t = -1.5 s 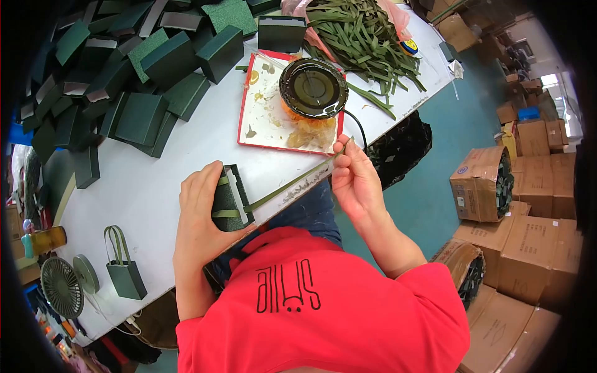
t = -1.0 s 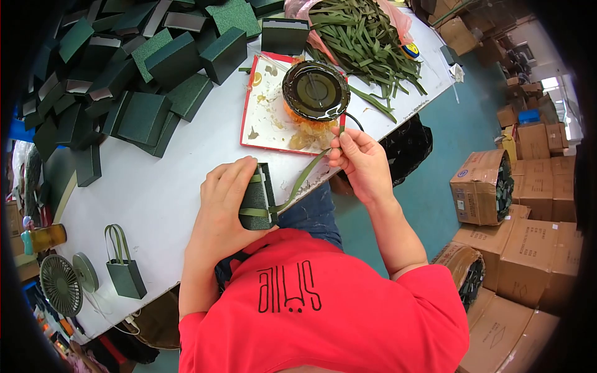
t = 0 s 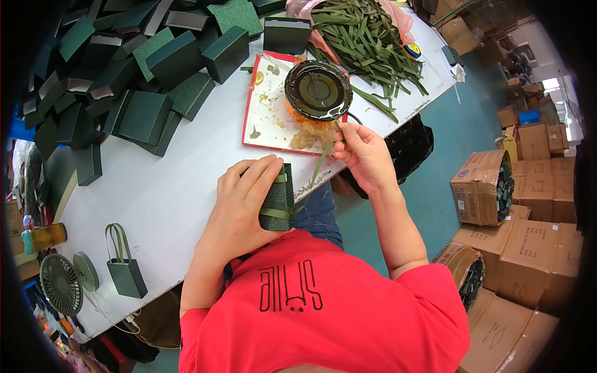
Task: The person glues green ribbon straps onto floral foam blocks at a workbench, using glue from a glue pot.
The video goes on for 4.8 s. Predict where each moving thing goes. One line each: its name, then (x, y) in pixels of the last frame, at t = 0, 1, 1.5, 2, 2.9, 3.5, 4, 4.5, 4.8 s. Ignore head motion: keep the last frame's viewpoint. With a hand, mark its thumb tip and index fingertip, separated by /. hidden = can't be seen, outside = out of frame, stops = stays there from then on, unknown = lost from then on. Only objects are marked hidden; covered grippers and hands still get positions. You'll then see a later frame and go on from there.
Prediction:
dark green box with ribbon handle: (276, 198) (279, 200) (280, 201) (271, 202) (272, 212) (266, 206) (273, 208) (244, 200) (238, 201)
green ribbon strap: (319, 165) (321, 170) (323, 167) (318, 192) (312, 221) (299, 195) (300, 213) (288, 199) (279, 190)
right hand: (348, 124)/(335, 127) (336, 121)/(328, 132) (334, 117)/(329, 133) (330, 149)/(325, 161) (288, 192)/(298, 202) (303, 166)/(293, 173) (289, 178)/(283, 184) (505, 151)/(502, 149) (340, 154)/(313, 143)

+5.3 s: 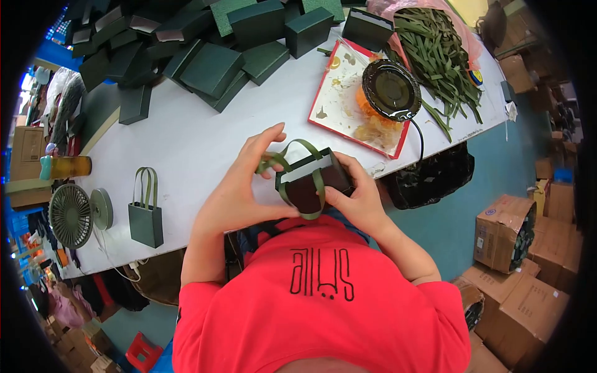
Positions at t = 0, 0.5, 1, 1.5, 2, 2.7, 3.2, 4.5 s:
dark green box with ribbon handle: (313, 182) (313, 186) (312, 185) (302, 177) (294, 190) (288, 181) (301, 185) (309, 184)
green ribbon strap: (309, 214) (280, 155) (280, 147) (278, 184) (307, 234) (329, 178) (342, 174) (346, 195)
left hand: (292, 210)/(281, 127) (285, 168)/(266, 122) (281, 174)/(248, 116) (283, 195)/(272, 131) (243, 147)/(236, 107) (296, 213)/(296, 146) (299, 204)/(317, 158) (309, 211)/(322, 153)
right hand: (320, 190)/(329, 154) (315, 202)/(325, 166) (316, 205)/(330, 168) (304, 195)/(312, 160) (314, 197)/(307, 163) (337, 161)/(332, 148) (326, 176)/(331, 171) (333, 177)/(327, 174)

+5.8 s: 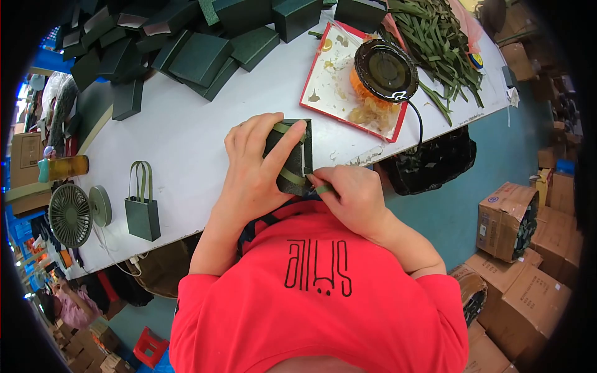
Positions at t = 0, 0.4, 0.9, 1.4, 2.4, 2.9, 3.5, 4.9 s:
dark green box with ribbon handle: (291, 157) (292, 160) (296, 162) (297, 159) (290, 155) (292, 159) (293, 158) (277, 143)
green ribbon strap: (323, 188) (316, 200) (317, 188) (320, 171) (318, 195) (321, 200) (330, 181) (495, 158)
left hand: (303, 175)/(305, 127) (299, 174)/(309, 131) (301, 185)/(308, 128) (299, 184)/(306, 123) (303, 171)/(302, 128) (299, 174)/(302, 131) (303, 173)/(304, 123) (287, 168)/(273, 106)
right hand: (316, 184)/(318, 174) (325, 194)/(317, 181) (329, 185)/(324, 177) (314, 175)/(316, 167) (321, 186)/(316, 175) (327, 192)/(315, 181) (314, 181)/(319, 170) (506, 153)/(502, 146)

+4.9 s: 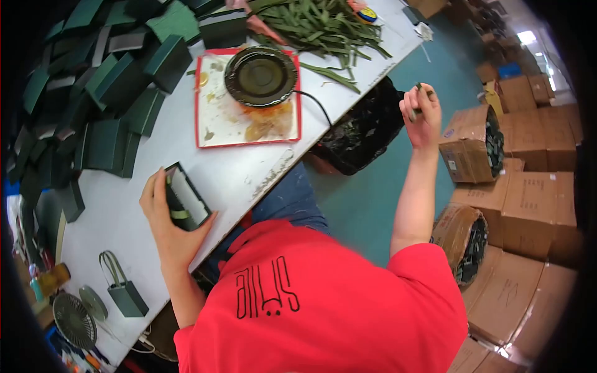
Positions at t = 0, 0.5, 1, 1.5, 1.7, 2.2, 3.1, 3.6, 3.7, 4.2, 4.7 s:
dark green box with ribbon handle: (186, 197) (190, 193) (197, 191) (198, 196) (198, 197) (201, 200) (242, 237) (244, 235) (217, 225) (188, 200) (189, 200)
green ribbon strap: hidden hidden (328, 75) (306, 62) (337, 74) (349, 61) (240, 178) (269, 160) (290, 149) (294, 130) (298, 135)
left hand: (208, 212)/(165, 169) (210, 210)/(167, 164) (219, 209)/(173, 161) (219, 216)/(174, 167) (220, 217)/(174, 168) (226, 219)/(177, 169) (236, 295)/(266, 189) (257, 287)/(253, 190) (240, 269)/(212, 182) (203, 221)/(172, 172) (204, 222)/(172, 173)
right hand: (425, 92)/(418, 87) (384, 110)/(386, 111) (376, 69)/(377, 71) (312, 64)/(315, 62) (330, 49)/(330, 50) (344, 36)/(343, 36) (285, 208)/(276, 204) (268, 144)/(261, 144) (293, 124)/(288, 125) (291, 102)/(291, 107) (285, 99)/(290, 107)

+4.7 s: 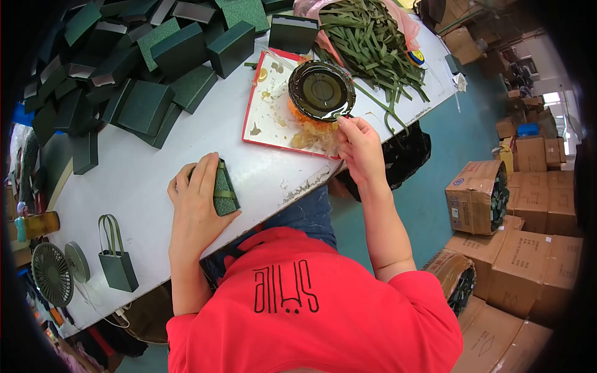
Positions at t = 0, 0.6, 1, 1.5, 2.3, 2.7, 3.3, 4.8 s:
dark green box with ribbon handle: (222, 188) (233, 193) (246, 199) (246, 202) (236, 196) (243, 195) (231, 190) (253, 192)
green ribbon strap: (341, 154) (300, 180) (266, 217) (267, 219) (277, 202) (268, 202) (275, 197) (312, 180)
left hand: (229, 213)/(215, 157) (246, 220)/(230, 153) (255, 229)/(246, 160) (253, 230)/(247, 162) (243, 213)/(235, 157) (247, 210)/(244, 157) (238, 203)/(229, 152) (260, 213)/(249, 156)
right hand: (341, 118)/(342, 127) (301, 182)/(304, 186) (260, 218)/(271, 221) (259, 219)/(271, 220) (299, 172)/(294, 167) (267, 204)/(283, 208) (291, 204)/(295, 203) (360, 131)/(355, 134)

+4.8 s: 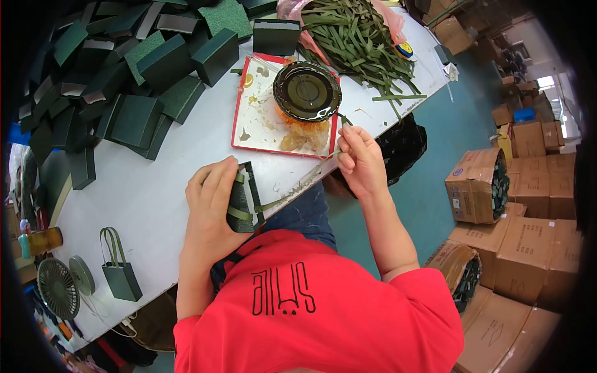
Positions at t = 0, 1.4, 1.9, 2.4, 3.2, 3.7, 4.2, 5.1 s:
dark green box with ribbon handle: (243, 198) (253, 207) (254, 213) (256, 214) (248, 206) (246, 205) (257, 215) (98, 270)
green ribbon strap: (303, 182) (287, 221) (294, 223) (287, 223) (269, 212) (274, 181) (283, 221) (96, 228)
left hand: (253, 217)/(236, 163) (259, 227)/(250, 167) (259, 230)/(253, 172) (259, 227)/(264, 179) (252, 218)/(256, 176) (250, 219)/(249, 172) (253, 227)/(263, 184) (111, 261)/(76, 257)
right hand: (348, 129)/(343, 133) (276, 187)/(283, 192) (267, 187)/(276, 193) (269, 192)/(281, 199) (266, 188)/(276, 188) (283, 183)/(285, 182) (268, 194)/(276, 190) (384, 101)/(384, 95)

